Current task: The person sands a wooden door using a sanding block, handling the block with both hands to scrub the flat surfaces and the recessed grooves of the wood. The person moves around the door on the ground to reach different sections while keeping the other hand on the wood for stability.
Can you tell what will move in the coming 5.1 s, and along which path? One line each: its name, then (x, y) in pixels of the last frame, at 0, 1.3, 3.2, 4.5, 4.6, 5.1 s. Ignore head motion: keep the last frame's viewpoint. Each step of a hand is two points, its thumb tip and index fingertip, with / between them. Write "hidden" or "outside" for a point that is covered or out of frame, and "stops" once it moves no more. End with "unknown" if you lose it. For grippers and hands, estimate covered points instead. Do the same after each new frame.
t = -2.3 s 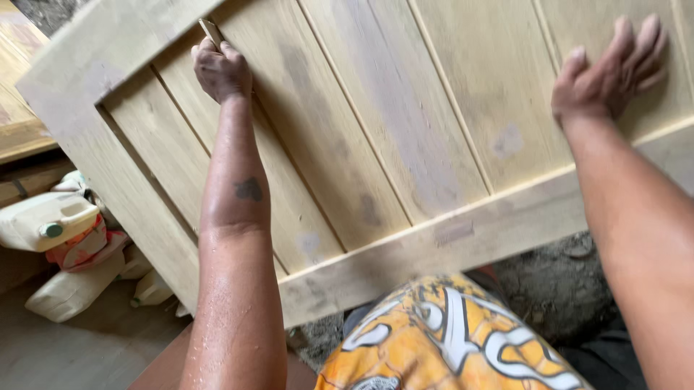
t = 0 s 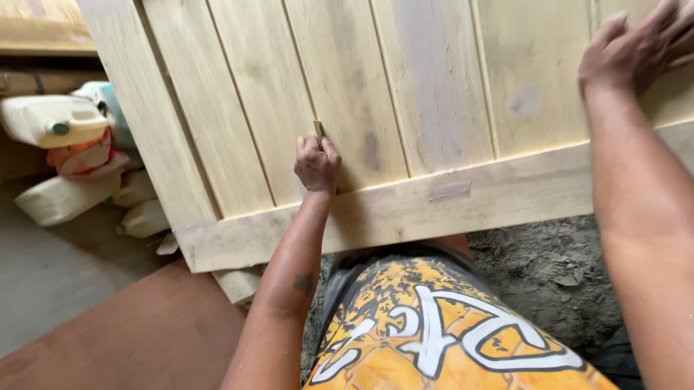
small wooden sanding block: (319, 132) (257, 137) (263, 153) (240, 79) (218, 31) (248, 92)
left hand: (321, 132)/(319, 133) (259, 140)/(258, 140) (267, 157)/(259, 151) (245, 88)/(241, 88) (225, 39)/(220, 34) (252, 101)/(247, 95)
right hand: (623, 11)/outside (508, 48)/(564, 9) (461, 4)/outside (447, 10)/outside stops

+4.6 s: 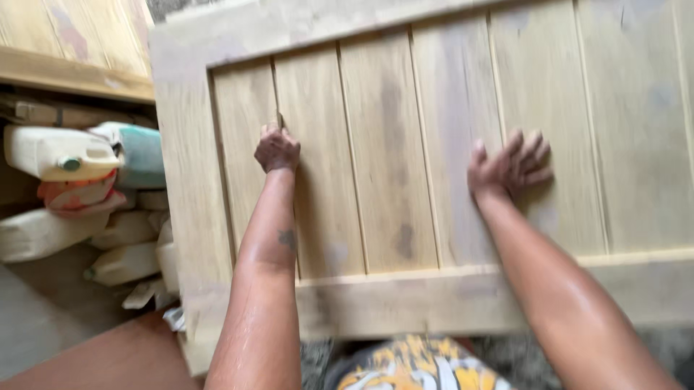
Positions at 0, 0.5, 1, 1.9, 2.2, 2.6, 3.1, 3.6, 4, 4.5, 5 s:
small wooden sanding block: (281, 124) (294, 178) (290, 121) (289, 116) (288, 73) (295, 220) (278, 67) (291, 195) (274, 63) (291, 196) (287, 107)
left hand: (285, 131)/(281, 125) (296, 186)/(291, 179) (291, 127)/(287, 127) (292, 128)/(289, 129) (292, 83)/(285, 65) (297, 229)/(292, 222) (281, 85)/(282, 82) (295, 208)/(290, 204) (280, 79)/(271, 72) (296, 206)/(290, 205) (291, 119)/(281, 114)

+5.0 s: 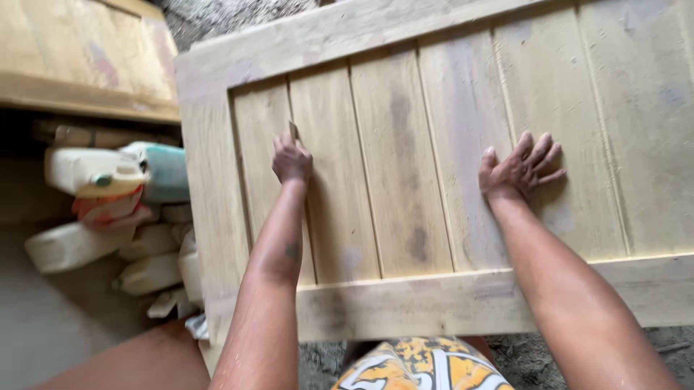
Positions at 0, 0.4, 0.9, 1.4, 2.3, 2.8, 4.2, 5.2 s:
small wooden sanding block: (293, 132) (306, 242) (284, 107) (300, 194) (304, 219) (283, 106) (307, 209) (297, 173)
left hand: (298, 144)/(288, 139) (313, 245)/(304, 239) (290, 120)/(286, 119) (304, 203)/(301, 203) (309, 226)/(301, 206) (285, 118)/(278, 100) (310, 214)/(304, 210) (303, 180)/(296, 179)

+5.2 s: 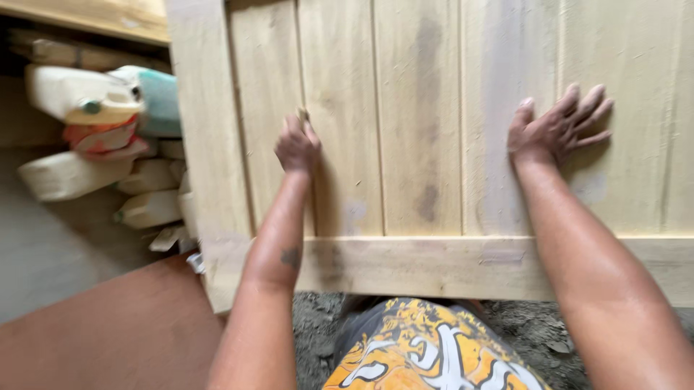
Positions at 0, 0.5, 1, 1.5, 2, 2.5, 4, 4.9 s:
small wooden sanding block: (304, 116) (300, 81) (300, 135) (301, 84) (310, 153) (314, 78) (306, 92) (307, 111)
left hand: (309, 125)/(301, 123) (304, 95)/(295, 89) (307, 137)/(299, 132) (302, 91)/(289, 79) (314, 160)/(305, 153) (314, 86)/(304, 75) (312, 103)/(301, 96) (312, 120)/(306, 116)

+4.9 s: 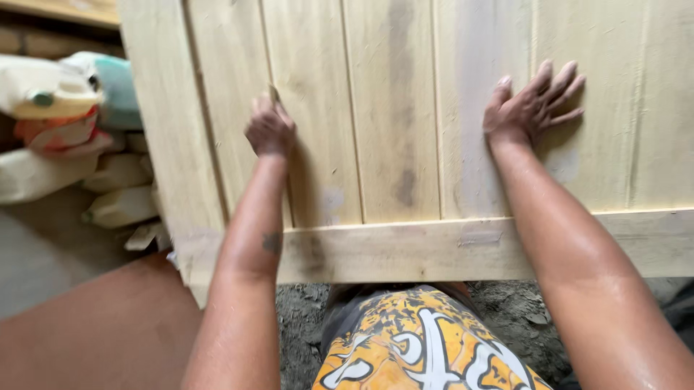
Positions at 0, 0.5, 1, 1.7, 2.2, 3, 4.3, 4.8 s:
small wooden sanding block: (274, 96) (272, 32) (277, 86) (285, 168) outside (269, 42) hidden (284, 113)
left hand: (280, 107)/(274, 102) (271, 33)/(262, 27) (282, 98)/(274, 87) (287, 168)/(282, 156) outside (272, 54)/(266, 52) (263, 6)/(261, 12) (286, 122)/(282, 122)
right hand: (511, 83)/(561, 66) (512, 79)/(563, 60) (510, 85)/(562, 65) (509, 84)/(560, 64) (512, 81)/(560, 67) (508, 77)/(554, 57) (503, 79)/(539, 53) (505, 80)/(546, 52)

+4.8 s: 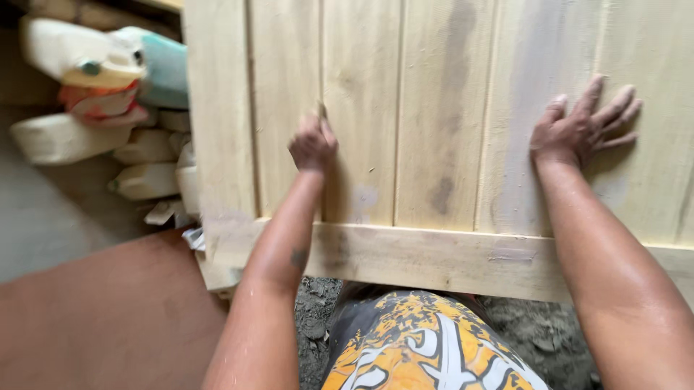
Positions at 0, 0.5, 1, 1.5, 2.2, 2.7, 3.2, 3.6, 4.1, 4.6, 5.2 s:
small wooden sanding block: (322, 113) (319, 93) (315, 73) (314, 82) outside (301, 222) (387, 261) (402, 186) (396, 123) (400, 92) (405, 52)
left hand: (324, 122)/(319, 121) (316, 46)/(307, 48) (318, 83)/(316, 90) (317, 92)/(313, 101) outside (304, 221)/(308, 227) (376, 283)/(384, 267) (241, 153)/(231, 135) (211, 143)/(191, 122) stops
right hand: (560, 103)/(607, 78) (558, 103)/(604, 84) (557, 103)/(599, 81) (558, 90)/(603, 66) (555, 99)/(606, 79) (525, 137)/(569, 98) (384, 268)/(392, 250) (393, 181)/(408, 183) (398, 116)/(409, 118) (402, 18)/(414, 16) (403, 59)/(415, 56)

